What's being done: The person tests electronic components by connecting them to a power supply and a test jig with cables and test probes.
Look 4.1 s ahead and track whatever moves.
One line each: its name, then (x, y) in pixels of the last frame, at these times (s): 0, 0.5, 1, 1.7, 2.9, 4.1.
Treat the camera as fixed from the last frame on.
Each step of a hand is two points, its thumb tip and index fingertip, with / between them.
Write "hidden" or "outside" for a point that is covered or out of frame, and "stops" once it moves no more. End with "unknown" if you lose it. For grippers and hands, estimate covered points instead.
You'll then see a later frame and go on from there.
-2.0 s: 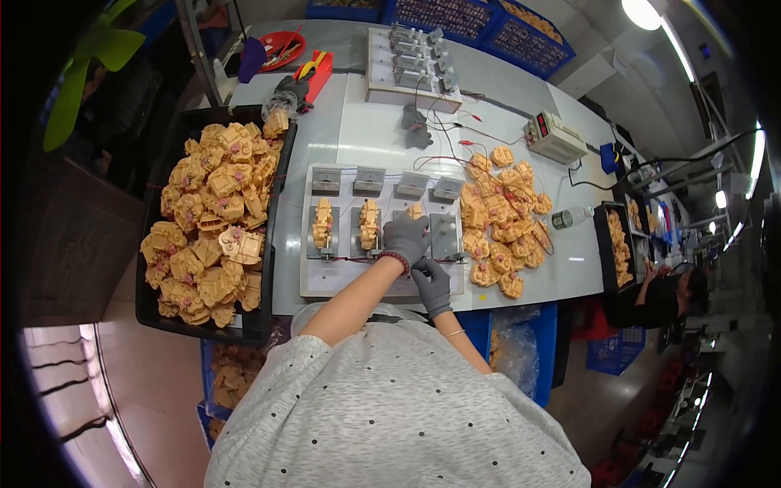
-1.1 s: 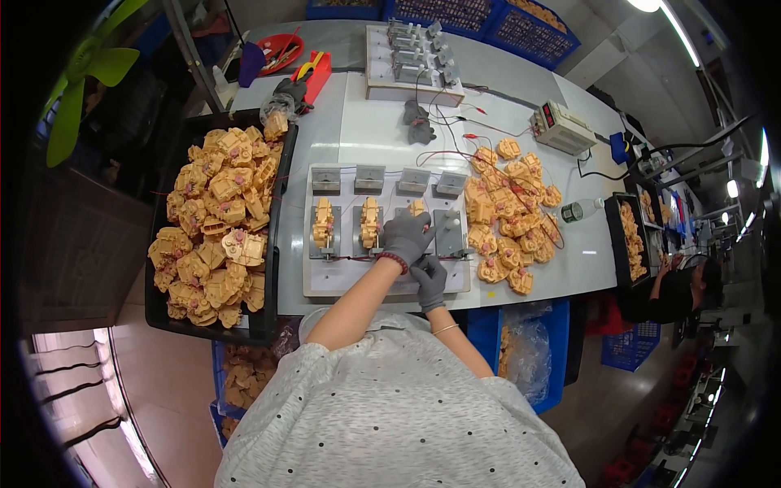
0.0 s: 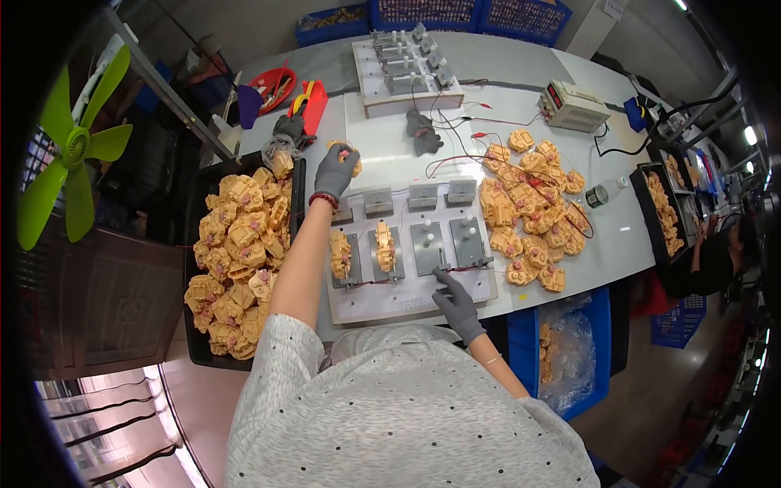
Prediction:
tan plastic gearbox component: (347, 159) (360, 182) (368, 174) stops
tan plastic gearbox component: (384, 245) (384, 245) (384, 245) (387, 249) (386, 243) (356, 178)
left hand: (357, 151)/(351, 149) (355, 186)/(357, 183) (371, 193)/(365, 192) (403, 248)/(395, 245) (402, 254)/(393, 248) (342, 180)/(340, 176)
right hand: (433, 299)/(438, 272) (437, 285)/(432, 283) (449, 296)/(451, 306) (399, 299)/(396, 285) (399, 306)/(402, 300) (403, 317)/(396, 302)

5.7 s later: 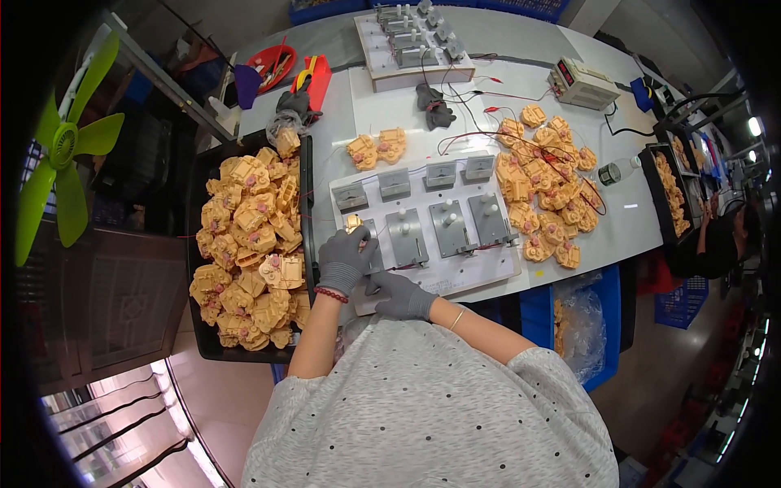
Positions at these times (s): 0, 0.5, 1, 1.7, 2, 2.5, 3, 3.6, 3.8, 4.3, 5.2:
tan plastic gearbox component: (354, 232) (357, 236) (346, 226) (306, 172) (320, 184) (364, 134) (382, 124) stops
left hand: (373, 242)/(364, 240) (375, 249)/(364, 245) (363, 236)/(354, 231) (319, 165)/(309, 167) (331, 176)/(322, 177) (370, 132)/(362, 131) (375, 136)/(370, 134) (293, 201)/(291, 195) (335, 287)/(331, 280) (343, 287)/(333, 282) (408, 285)/(439, 234)
right hand: (382, 305)/(370, 289) (380, 314)/(372, 300) (369, 298)/(362, 287) (370, 296)/(363, 283) (418, 304)/(409, 293) (465, 299)/(460, 292) (480, 313)/(476, 307) (517, 267)/(524, 257) (500, 259)/(509, 246) (488, 262)/(506, 246) (451, 278)/(444, 279)

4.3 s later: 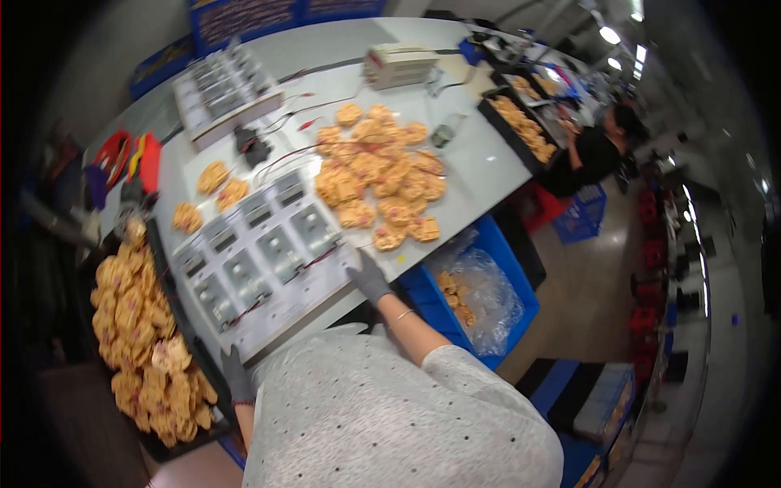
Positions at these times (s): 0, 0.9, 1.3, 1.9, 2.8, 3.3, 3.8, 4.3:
left hand: (233, 347)/(225, 346) (227, 328)/(243, 271) (272, 320)/(306, 277) (482, 332)/(500, 294) (570, 361)/(566, 362) (622, 327)/(616, 328) (562, 271)/(557, 267) (586, 244)/(585, 245)
right hand: (347, 270)/(360, 247) (281, 305)/(281, 307) (341, 286)/(331, 290) (466, 362)/(456, 369) (601, 401)/(599, 386) (614, 368)/(615, 362) (598, 325)/(594, 325) (603, 318)/(600, 318)

